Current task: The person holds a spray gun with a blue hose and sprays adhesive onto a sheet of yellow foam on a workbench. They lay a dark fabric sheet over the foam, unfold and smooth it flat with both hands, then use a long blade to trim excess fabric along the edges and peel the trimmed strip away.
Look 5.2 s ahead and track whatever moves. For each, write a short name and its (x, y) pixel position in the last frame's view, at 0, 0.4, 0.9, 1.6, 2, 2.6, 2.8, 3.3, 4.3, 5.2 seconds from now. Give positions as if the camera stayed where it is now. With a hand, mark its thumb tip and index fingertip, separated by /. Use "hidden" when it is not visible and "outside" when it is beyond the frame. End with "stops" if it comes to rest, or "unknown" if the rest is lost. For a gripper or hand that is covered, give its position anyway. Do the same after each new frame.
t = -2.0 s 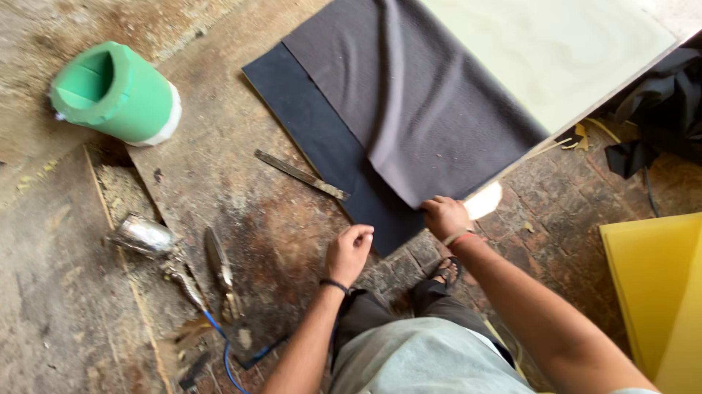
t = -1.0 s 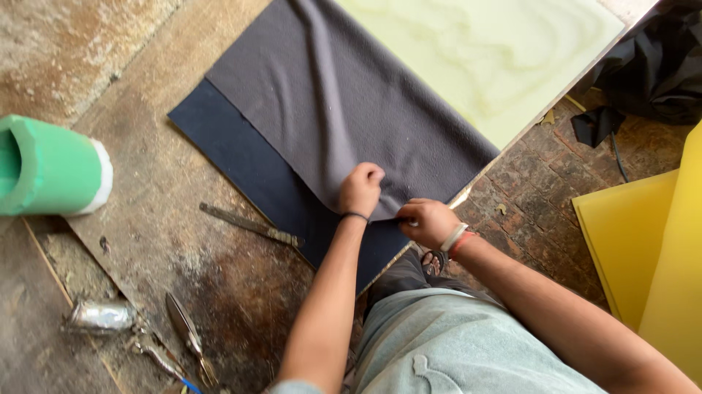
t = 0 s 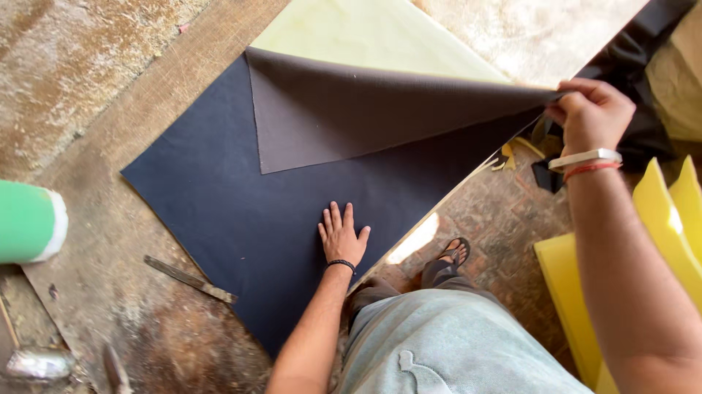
dark fabric sheet with grey backing: (296, 181) (309, 175) (308, 165) (309, 169) (310, 155) (315, 161) (312, 149) (307, 147) (300, 130) (300, 127)
left hand: (367, 228)/(347, 203) (400, 196)/(374, 174) (463, 124)/(447, 123) (521, 144)/(511, 114) (405, 191)/(378, 182) (396, 87)/(385, 87) (426, 67)/(413, 48) (436, 99)/(431, 74) (325, 26)/(310, 7) (310, 22)/(288, 8)
right hand: (565, 94)/(561, 84) (553, 89)/(551, 83) (544, 112)/(542, 112) (500, 111)/(498, 105) (437, 126)/(428, 92) (447, 115)/(455, 80) (449, 114)/(461, 79) (450, 110)/(461, 75) (349, 72)/(341, 51) outside

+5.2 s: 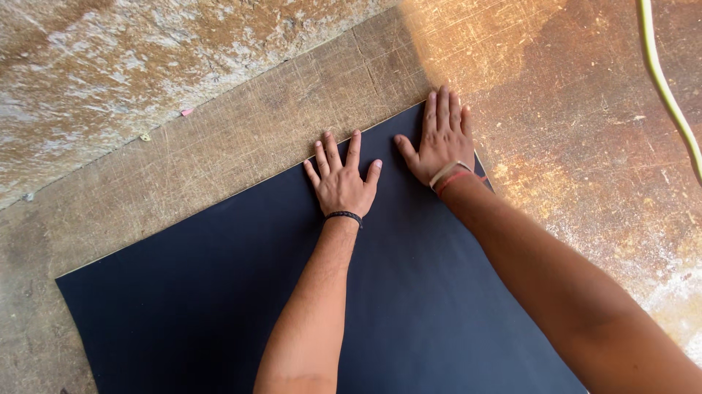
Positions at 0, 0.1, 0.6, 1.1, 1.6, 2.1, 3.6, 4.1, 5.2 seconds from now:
dark fabric sheet with grey backing: (313, 295) (313, 295) (313, 295) (313, 295) (313, 295) (313, 295) (313, 295) (313, 295) (329, 330)
left hand: (378, 163)/(354, 131) (377, 162)/(354, 130) (436, 267)/(419, 225) (370, 260)/(347, 225) (346, 182)/(315, 146) (346, 184)/(318, 155) outside outside outside
right hand: (397, 139)/(438, 93) (407, 170)/(447, 126) (466, 292)/(509, 252) (420, 286)/(424, 242) (382, 139)/(409, 90) (438, 245)/(479, 203) outside outside outside

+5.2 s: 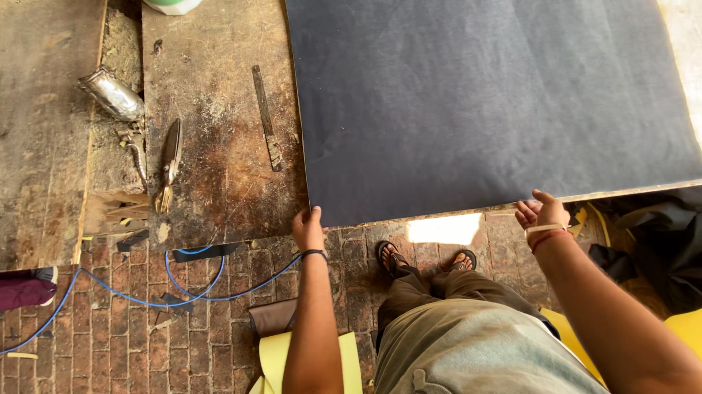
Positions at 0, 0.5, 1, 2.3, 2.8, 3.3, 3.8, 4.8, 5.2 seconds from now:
dark fabric sheet with grey backing: (488, 98) (451, 68) (351, 167) outside outside hidden hidden hidden hidden
small cut yellow foam panel: hidden (459, 174) (409, 257) outside outside outside outside stops
left hand: (322, 206)/(309, 209) (378, 171)/(390, 180) (341, 316)/(354, 308) outside outside outside outside outside outside
right hand: (538, 188)/(538, 197) (529, 141)/(521, 150) (491, 143)/(482, 134) outside outside outside outside outside outside

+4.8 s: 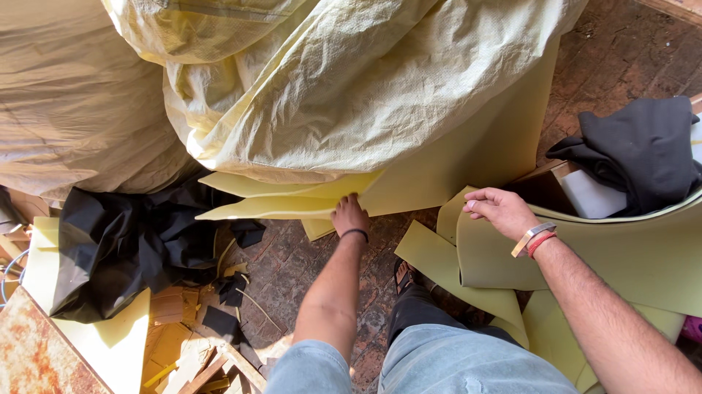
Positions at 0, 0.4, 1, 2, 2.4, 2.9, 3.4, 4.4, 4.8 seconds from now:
large yellow foam sheet: (450, 164) (476, 151) (504, 178) (472, 199) (388, 268) outside hidden outside outside
left hand: (363, 209)/(354, 193) (390, 246)/(399, 233) (372, 273)/(372, 258) (246, 354)/(257, 330) outside/(197, 385) unknown
right hand: (473, 204)/(469, 200) (466, 198)/(476, 188) (587, 126)/(573, 116) (560, 89)/(527, 81) (327, 255)/(303, 227) unknown

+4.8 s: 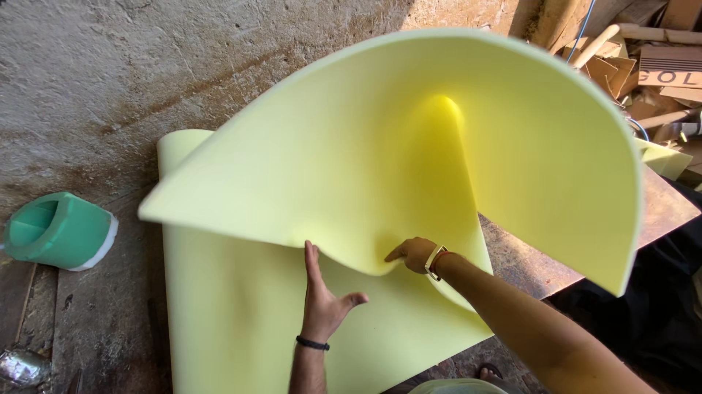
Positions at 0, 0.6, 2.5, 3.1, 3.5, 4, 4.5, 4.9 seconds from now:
large yellow foam sheet: (373, 208) (340, 248) (319, 159) (383, 207) (402, 217) (403, 213) (417, 199) (380, 223)
left hand: (362, 299)/(305, 252) (378, 260)/(360, 287) (369, 350)/(377, 324) (535, 284)/(529, 256) (438, 331)/(412, 312) (422, 344)/(406, 306) (379, 365)/(349, 357) (265, 383)/(260, 388)
right hand: (411, 252)/(389, 251) (503, 219)/(494, 198) unknown

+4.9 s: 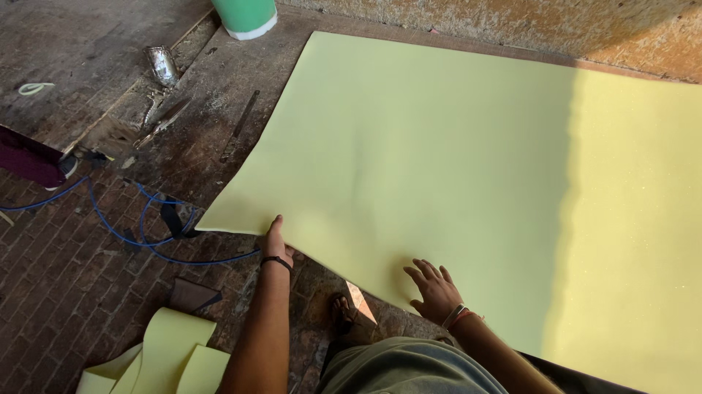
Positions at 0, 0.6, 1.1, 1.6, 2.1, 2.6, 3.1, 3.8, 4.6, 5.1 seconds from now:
large yellow foam sheet: (461, 192) (427, 166) (430, 174) (355, 140) (355, 140) hidden hidden hidden hidden hidden
left hand: (287, 218)/(279, 219) (280, 219)/(280, 219) (265, 227)/(262, 225) (234, 287)/(234, 286) (188, 384)/(188, 380) outside outside outside outside outside
right hand: (413, 301)/(407, 264) (370, 281)/(375, 238) (377, 253)/(381, 236) (323, 222)/(320, 212) (248, 278)/(245, 272) (87, 353)/(87, 372) (9, 368)/outside outside outside outside

